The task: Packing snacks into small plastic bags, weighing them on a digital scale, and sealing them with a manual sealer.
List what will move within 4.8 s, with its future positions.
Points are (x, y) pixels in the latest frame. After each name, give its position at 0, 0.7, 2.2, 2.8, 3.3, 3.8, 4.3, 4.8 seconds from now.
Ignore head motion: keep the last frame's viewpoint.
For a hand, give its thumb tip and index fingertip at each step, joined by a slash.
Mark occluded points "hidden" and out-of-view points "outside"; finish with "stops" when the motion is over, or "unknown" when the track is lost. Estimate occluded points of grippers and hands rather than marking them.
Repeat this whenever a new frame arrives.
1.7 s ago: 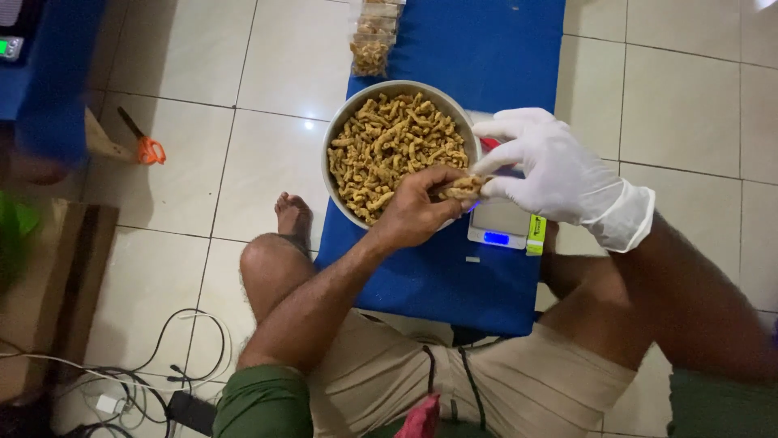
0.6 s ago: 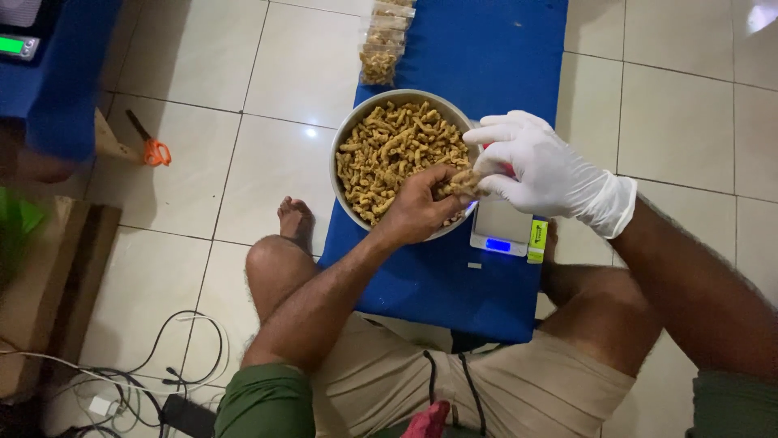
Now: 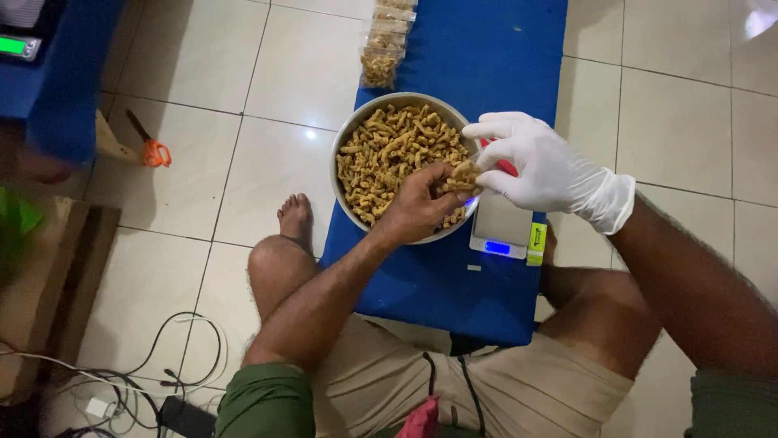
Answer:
small clear plastic bag of snacks: (461, 178) (456, 175) (453, 150) (467, 169) (473, 169) (474, 191) (475, 193) (476, 197)
left hand: (465, 189)/(462, 183) (460, 197)/(456, 162) (455, 172)/(450, 141) (450, 159)/(454, 155) (468, 191)/(460, 179) (475, 210)/(475, 181) (476, 209)/(480, 184) (473, 213)/(479, 191)
right hand: (478, 176)/(475, 172) (475, 167)/(474, 167) (470, 155)/(476, 119) (457, 189)/(467, 161) (502, 158)/(515, 133) (490, 196)/(487, 177) (492, 211)/(491, 180) (494, 198)/(492, 191)

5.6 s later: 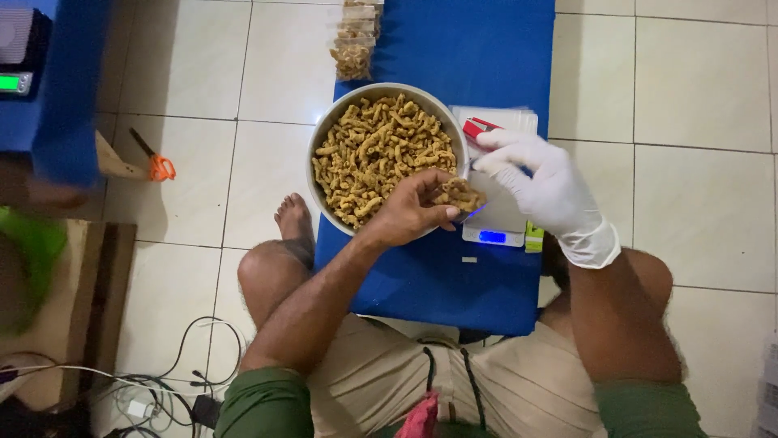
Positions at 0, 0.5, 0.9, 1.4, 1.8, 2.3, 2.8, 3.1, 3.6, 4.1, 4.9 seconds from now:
small clear plastic bag of snacks: (458, 195) (459, 199) (464, 187) (459, 197) (470, 213) (459, 206) (456, 203) (455, 207) (460, 214) (466, 216) (508, 202)
left hand: (455, 209)/(462, 185) (465, 222)/(468, 187) (453, 196)/(459, 171) (464, 212)/(468, 182) (474, 207)/(473, 189) (450, 180)/(463, 186) (435, 176)/(458, 183) (437, 175)/(458, 183) (448, 186)/(465, 195) (456, 189)/(462, 189) (440, 177)/(448, 173)
right hand: (483, 164)/(480, 168) (477, 200)/(473, 178) (479, 205)/(478, 170) (479, 209)/(474, 186) (471, 203)/(473, 187) (469, 191)/(475, 172) (472, 203)/(475, 180) (479, 201)/(478, 195) (461, 206)/(471, 194) (474, 191)/(479, 184) (534, 179)/(533, 178)

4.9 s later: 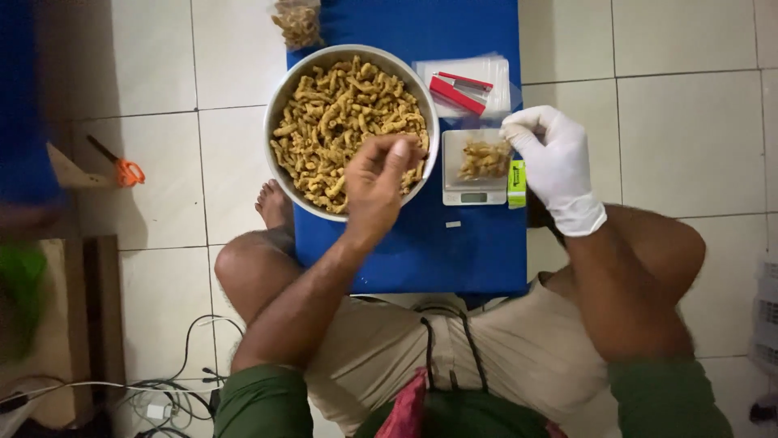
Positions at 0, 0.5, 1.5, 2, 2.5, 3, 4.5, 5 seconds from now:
small clear plastic bag of snacks: (484, 157) (480, 159) (531, 157) (512, 159) (510, 157) (502, 158) stops
left hand: (403, 143)/(413, 136) (381, 132)/(393, 134) (434, 269)/(433, 244) (431, 270)/(431, 248) (432, 269)/(432, 245) (431, 269)/(430, 247) (434, 267)/(437, 238) (435, 266)/(440, 237)
right hand: (508, 127)/(507, 126) (493, 127)/(492, 122) (557, 134)/(554, 129) (528, 135)/(530, 129) (530, 131)/(529, 125) (529, 129)/(525, 123) stops

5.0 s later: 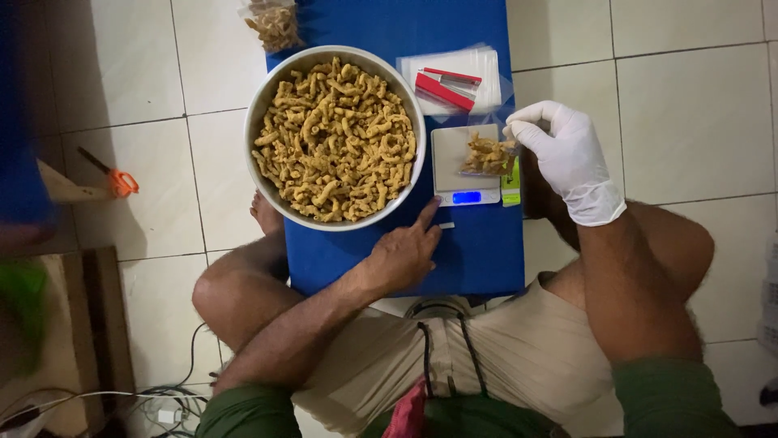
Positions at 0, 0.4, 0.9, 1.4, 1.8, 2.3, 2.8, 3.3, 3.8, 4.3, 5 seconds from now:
small clear plastic bag of snacks: (489, 152) (488, 152) (488, 151) (489, 152) (492, 150) (501, 133) (500, 139) (529, 149) (501, 152) (469, 155) (470, 156)
left hand: (427, 265)/(432, 234) (426, 263)/(434, 233) (426, 256)/(434, 233) (425, 260)/(436, 234) (443, 236)/(441, 223) (315, 141)/(311, 145) (238, 145)/(242, 144) (239, 206)/(235, 202) (349, 243)/(340, 237) (360, 248)/(354, 243) (362, 248)/(355, 244)
right hand: (513, 123)/(509, 118) (512, 124)/(507, 118) (512, 122)/(508, 117) (514, 123)/(509, 116) (517, 122)/(514, 114) (524, 109)/(522, 104) (525, 118)/(519, 113) (572, 125)/(566, 123) (531, 113)/(527, 111) (485, 114)/(484, 111) (557, 172)/(565, 157)

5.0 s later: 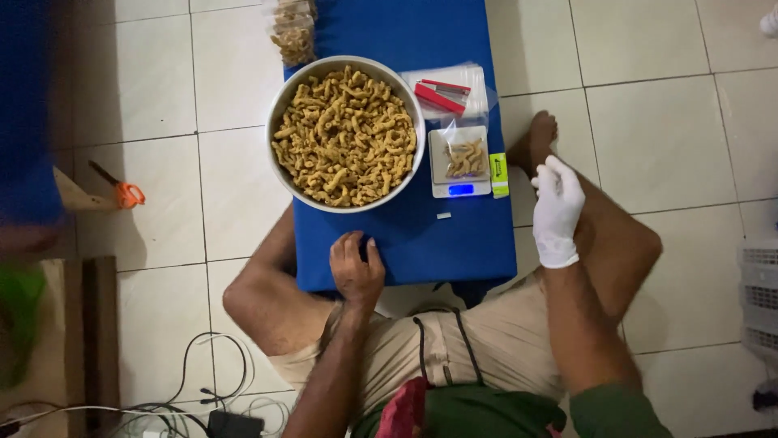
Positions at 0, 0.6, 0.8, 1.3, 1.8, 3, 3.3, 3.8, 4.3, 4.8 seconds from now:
small clear plastic bag of snacks: (464, 156) (464, 156) (464, 156) (464, 156) (466, 161) (460, 178) (471, 201) (455, 213) stops
left hand: (371, 239)/(364, 235) (374, 240)/(367, 236) (373, 240)/(368, 236) (374, 241)/(368, 236) (378, 241)/(370, 230) (445, 197)/(441, 187) (464, 209)/(445, 187) (446, 192)/(452, 195) (444, 186)/(449, 184) (437, 190)/(448, 186)
right hand: (542, 170)/(548, 159) (526, 200)/(525, 189) (521, 201)/(519, 189) (516, 158)/(523, 144) (479, 134)/(482, 125) (447, 160)/(439, 141) (483, 176)/(483, 170) (464, 189)/(464, 176) (470, 185)/(470, 173) (476, 188)/(475, 175)

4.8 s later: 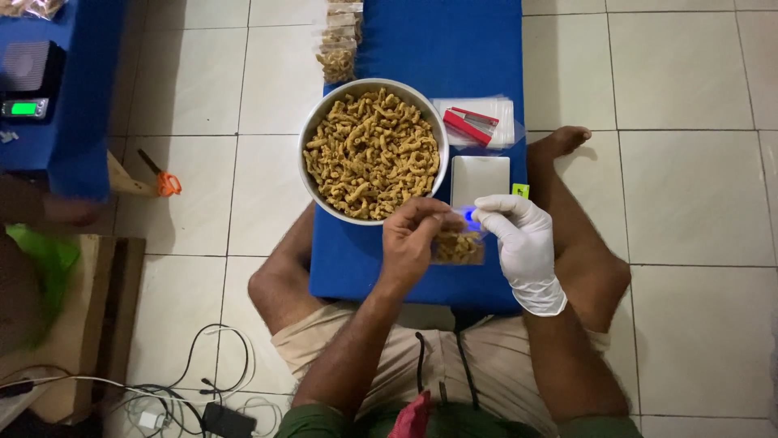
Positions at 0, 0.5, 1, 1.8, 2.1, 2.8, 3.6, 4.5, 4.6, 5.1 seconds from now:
small clear plastic bag of snacks: (457, 242) (455, 238) (461, 231) (462, 248) (464, 256) (458, 249) (456, 239) (429, 213) (427, 210) (419, 202)
red stapler: (470, 125) (470, 125) (470, 125) (470, 125) (470, 125) (470, 125) (470, 125) (470, 125) (462, 122) (477, 107)
left hand: (441, 213)/(451, 211) (429, 212)/(443, 211) (448, 213)/(445, 201) (463, 219)/(463, 217) (464, 221)/(464, 221) (444, 211)/(455, 223) (447, 211)/(459, 210) (419, 195)/(422, 194) (417, 191)/(419, 190) (410, 183)/(413, 181)
right hand: (478, 215)/(478, 203) (480, 220)/(477, 218) (485, 224)/(484, 214) (464, 229)/(466, 212) (469, 221)/(465, 221) (477, 214)/(462, 220) (475, 222)/(469, 207) (466, 141)/(468, 128) (466, 132)/(475, 110) (469, 123)/(478, 111)

